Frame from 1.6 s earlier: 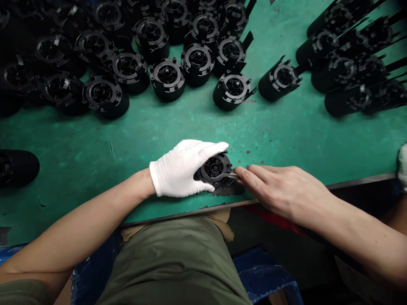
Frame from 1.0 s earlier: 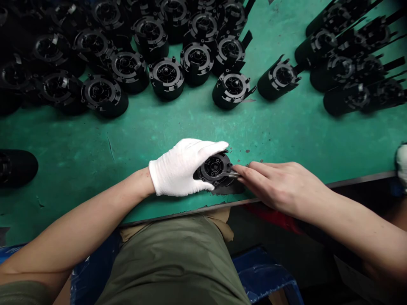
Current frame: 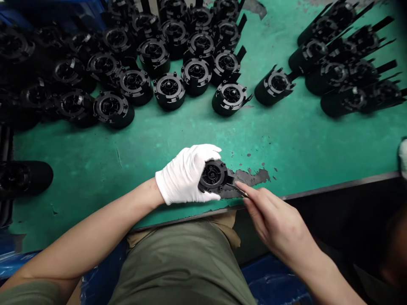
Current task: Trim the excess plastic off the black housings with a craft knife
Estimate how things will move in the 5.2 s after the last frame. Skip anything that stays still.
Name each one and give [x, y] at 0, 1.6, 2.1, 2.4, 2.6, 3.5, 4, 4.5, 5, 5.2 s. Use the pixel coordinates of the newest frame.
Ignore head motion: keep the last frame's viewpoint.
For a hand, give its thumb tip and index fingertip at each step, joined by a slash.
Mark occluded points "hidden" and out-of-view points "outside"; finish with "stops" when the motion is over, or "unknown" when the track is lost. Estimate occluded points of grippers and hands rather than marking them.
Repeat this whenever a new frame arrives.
black round plastic housing: [214, 175] [211, 164] [270, 125] [259, 133] [258, 154] [226, 224] [205, 178] [190, 162] stops
slim metal craft knife: [244, 193] [250, 163] [250, 163] [250, 163] [250, 163] [250, 163] [250, 163] [246, 163] [251, 162] [253, 163]
left hand: [222, 199]/[222, 158] [222, 206]/[209, 130] [194, 143]/[183, 120] [195, 145]/[186, 122] [224, 183]/[211, 131] unknown
right hand: [248, 202]/[238, 184] [236, 168]/[229, 130] [264, 137]/[283, 95] [266, 144]/[278, 110] [295, 146]/[271, 123] [241, 211]/[204, 201] [223, 183]/[213, 198] [244, 164]/[247, 161] [249, 163]/[254, 164] [251, 165]/[256, 163]

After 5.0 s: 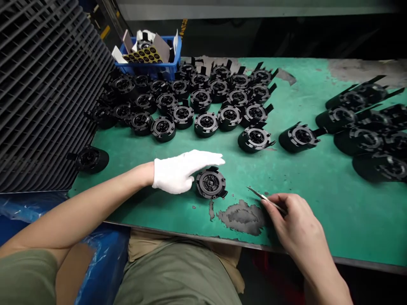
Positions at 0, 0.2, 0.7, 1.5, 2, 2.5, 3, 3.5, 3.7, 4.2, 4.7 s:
black round plastic housing: [210, 183] [210, 182] [201, 185] [196, 189] [196, 190] [195, 189] [196, 189] [196, 189] [195, 189] [194, 185] [200, 195]
slim metal craft knife: [267, 201] [269, 202] [244, 202] [219, 199] [217, 197] [217, 196] [218, 196] [214, 198] [227, 190] [230, 190] [226, 188]
left hand: [190, 178]/[220, 164] [207, 190]/[215, 165] [198, 191]/[205, 169] [193, 207]/[206, 172] [194, 210]/[206, 173] [193, 210]/[204, 172] [194, 210]/[205, 172] [194, 211]/[206, 172] [194, 211]/[205, 172] [197, 207]/[196, 174] [192, 199]/[183, 188]
right hand: [265, 202]/[271, 204] [267, 203]/[272, 204] [243, 211]/[236, 195] [235, 226]/[214, 203] [229, 215]/[213, 201] [219, 211]/[211, 201] [230, 219]/[213, 200] [221, 215]/[208, 203] [223, 203]/[214, 201] [229, 205]/[220, 191] [225, 202]/[215, 187]

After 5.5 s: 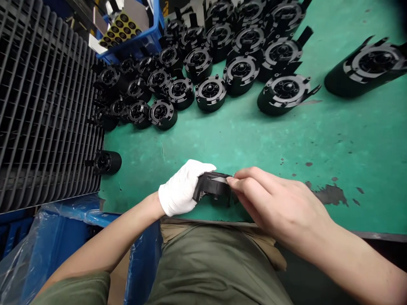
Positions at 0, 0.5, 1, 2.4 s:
slim metal craft knife: [225, 180] [218, 202] [222, 188] [231, 195]
left hand: [204, 187]/[217, 174] [208, 186]/[215, 183] [207, 186]/[215, 180] [206, 187]/[217, 174]
right hand: [240, 188]/[235, 186] [241, 205]/[233, 205] [242, 197]/[233, 193] [249, 193]/[238, 190]

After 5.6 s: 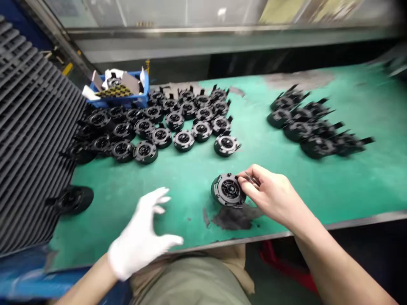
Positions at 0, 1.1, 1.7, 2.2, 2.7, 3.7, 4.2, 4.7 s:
black round plastic housing: [228, 190] [195, 211] [194, 206] [196, 208] [196, 209] [195, 198] stops
slim metal craft knife: [250, 180] [237, 193] [230, 191] [232, 193] [231, 192] [213, 203] [215, 202] [205, 200]
left hand: [186, 225]/[170, 187] [209, 244]/[193, 213] [209, 246]/[196, 202] [213, 248]/[191, 216] [214, 246]/[191, 216] [209, 220]/[194, 184] [212, 219]/[196, 186] [213, 214]/[195, 193]
right hand: [241, 180]/[243, 185] [230, 197]/[227, 186] [231, 197]/[230, 190] [231, 197]/[236, 196] [231, 197]/[238, 197] [217, 211]/[213, 202] [217, 207]/[211, 199] [216, 207]/[208, 201]

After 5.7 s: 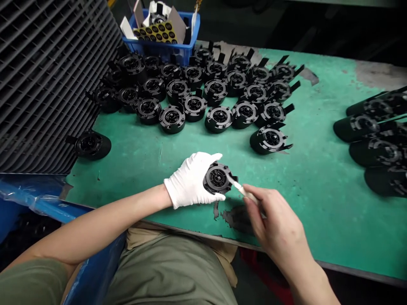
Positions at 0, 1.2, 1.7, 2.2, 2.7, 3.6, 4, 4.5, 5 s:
black round plastic housing: [218, 179] [210, 181] [210, 181] [207, 182] [208, 181] [201, 183] stops
slim metal craft knife: [242, 190] [224, 189] [222, 186] [228, 186] [230, 184] [216, 181] [215, 189] [212, 189] [213, 184]
left hand: [223, 199]/[220, 155] [218, 209]/[216, 161] [216, 204]/[215, 162] [205, 205]/[215, 147] [215, 196]/[208, 159] [193, 181]/[204, 157] [189, 181]/[194, 162] [215, 201]/[195, 167] [214, 200]/[195, 171]
right hand: [246, 199]/[242, 188] [233, 198]/[231, 194] [233, 195]/[231, 197] [238, 194]/[235, 190] [241, 194]/[237, 191] [230, 187]/[225, 185] [227, 195]/[224, 191] [229, 201]/[221, 198] [236, 193]/[228, 197]

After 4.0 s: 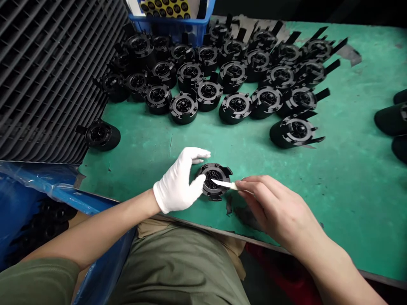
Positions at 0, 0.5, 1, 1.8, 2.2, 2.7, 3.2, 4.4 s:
slim metal craft knife: [230, 185] [228, 185] [230, 180] [234, 186] [232, 184] [234, 182] [233, 183] [233, 177]
left hand: [202, 176]/[209, 155] [229, 197]/[208, 161] [229, 197]/[209, 165] [231, 206]/[213, 158] stops
right hand: [244, 192]/[241, 188] [247, 199]/[238, 195] [257, 191]/[247, 194] [244, 192]/[240, 187] [244, 192]/[238, 186] [241, 190]/[239, 187] [239, 191]/[237, 188] [246, 186]/[240, 181]

